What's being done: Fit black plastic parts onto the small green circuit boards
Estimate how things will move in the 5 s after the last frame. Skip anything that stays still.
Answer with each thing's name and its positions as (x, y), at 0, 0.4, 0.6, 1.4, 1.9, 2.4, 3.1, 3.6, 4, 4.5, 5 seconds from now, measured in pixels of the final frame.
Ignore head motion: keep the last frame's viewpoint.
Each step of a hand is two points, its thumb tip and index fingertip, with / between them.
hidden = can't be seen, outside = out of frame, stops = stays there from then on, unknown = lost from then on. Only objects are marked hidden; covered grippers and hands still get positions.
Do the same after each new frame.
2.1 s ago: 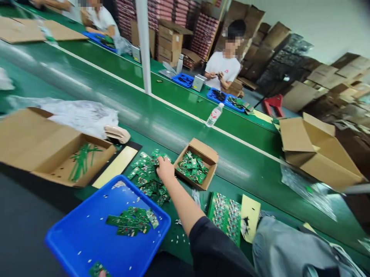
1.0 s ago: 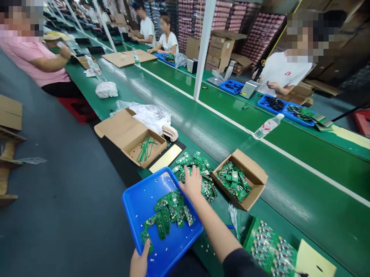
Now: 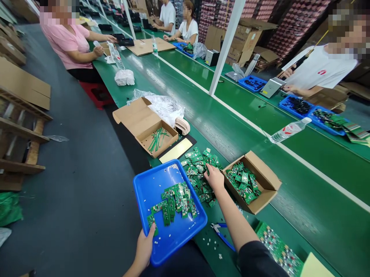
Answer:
handful of green circuit boards: (208, 171) (214, 174) (174, 198) hidden hidden hidden hidden hidden hidden hidden hidden
handful of green circuit boards: hidden hidden hidden (210, 190) (218, 192) (178, 203) hidden hidden hidden hidden hidden
handful of green circuit boards: hidden hidden hidden hidden hidden hidden (202, 158) (206, 158) (203, 160) (207, 161) (161, 195)
right hand: (207, 172)/(206, 165) (211, 174)/(208, 166) (177, 200)/(170, 191) (205, 198)/(208, 179) (223, 194)/(215, 184) (184, 203)/(175, 193) (196, 166)/(207, 150) (205, 160)/(207, 156) (202, 161)/(205, 160) (205, 158)/(207, 158) (157, 199)/(161, 188)

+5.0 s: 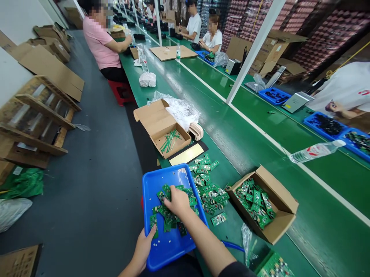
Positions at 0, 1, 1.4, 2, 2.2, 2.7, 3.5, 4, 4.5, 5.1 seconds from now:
handful of green circuit boards: hidden (203, 175) (207, 175) (175, 181) (173, 186) hidden hidden hidden hidden hidden
handful of green circuit boards: hidden hidden hidden hidden hidden (207, 192) (201, 183) hidden hidden hidden
handful of green circuit boards: hidden hidden hidden hidden hidden hidden hidden (199, 165) (201, 176) (186, 187)
right hand: (163, 200)/(169, 189) (197, 178)/(202, 168) (204, 174)/(206, 173) (169, 186)/(172, 177) (179, 190)/(183, 171) (203, 204)/(202, 181) (197, 188)/(197, 184) (194, 176)/(196, 160) (198, 180)/(201, 173) (182, 190)/(186, 187)

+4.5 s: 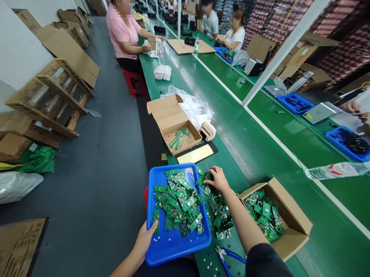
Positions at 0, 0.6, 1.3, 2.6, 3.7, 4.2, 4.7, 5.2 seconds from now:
blue plastic tray: (177, 213) (178, 213) (176, 211) (171, 214) (177, 212) (171, 208) (177, 208) (178, 208)
handful of green circuit boards: (207, 177) (193, 187) hidden hidden hidden hidden hidden hidden
handful of green circuit boards: hidden hidden hidden hidden hidden (219, 205) (215, 201) (189, 197)
left hand: (160, 220)/(159, 216) (159, 220)/(159, 215) (157, 217)/(158, 214) (150, 220)/(152, 219) (158, 218)/(158, 214) (155, 210)/(154, 207) (158, 211)/(159, 209) (160, 212)/(160, 210)
right hand: (204, 181)/(207, 174) (188, 190)/(191, 186) (201, 178)/(199, 168) (203, 193)/(207, 182) (209, 193)/(206, 185) (208, 213)/(220, 201) (213, 204)/(215, 195) (187, 199)/(189, 187)

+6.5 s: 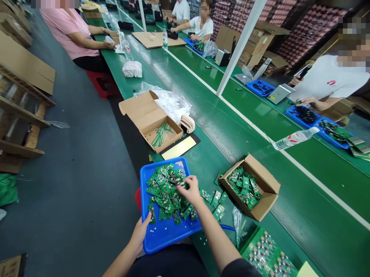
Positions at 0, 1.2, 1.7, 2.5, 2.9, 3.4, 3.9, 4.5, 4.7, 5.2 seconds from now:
handful of green circuit boards: (219, 206) (219, 206) (219, 206) (200, 185) hidden hidden hidden hidden hidden hidden
few green circuit boards: hidden (218, 179) (218, 179) (218, 179) (218, 179) (216, 183) (202, 177) (201, 194) (200, 193) (179, 179)
left hand: (154, 212)/(154, 210) (152, 210)/(154, 209) (149, 207)/(150, 206) (150, 208)/(152, 207) stops
right hand: (180, 185)/(184, 181) (195, 188)/(196, 187) (212, 199)/(222, 193) (196, 187)/(195, 183) (199, 189)/(195, 175) (213, 184)/(215, 184) (199, 179)/(201, 178) (200, 193)/(202, 191) (199, 193)/(201, 191) (177, 180)/(179, 172)

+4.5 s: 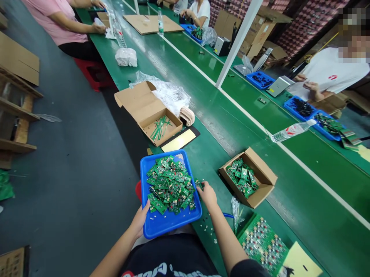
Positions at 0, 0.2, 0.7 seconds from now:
few green circuit boards: (200, 185) (199, 184) (179, 171)
right hand: (199, 184)/(201, 182) (198, 184)/(200, 182) (177, 172)/(179, 165)

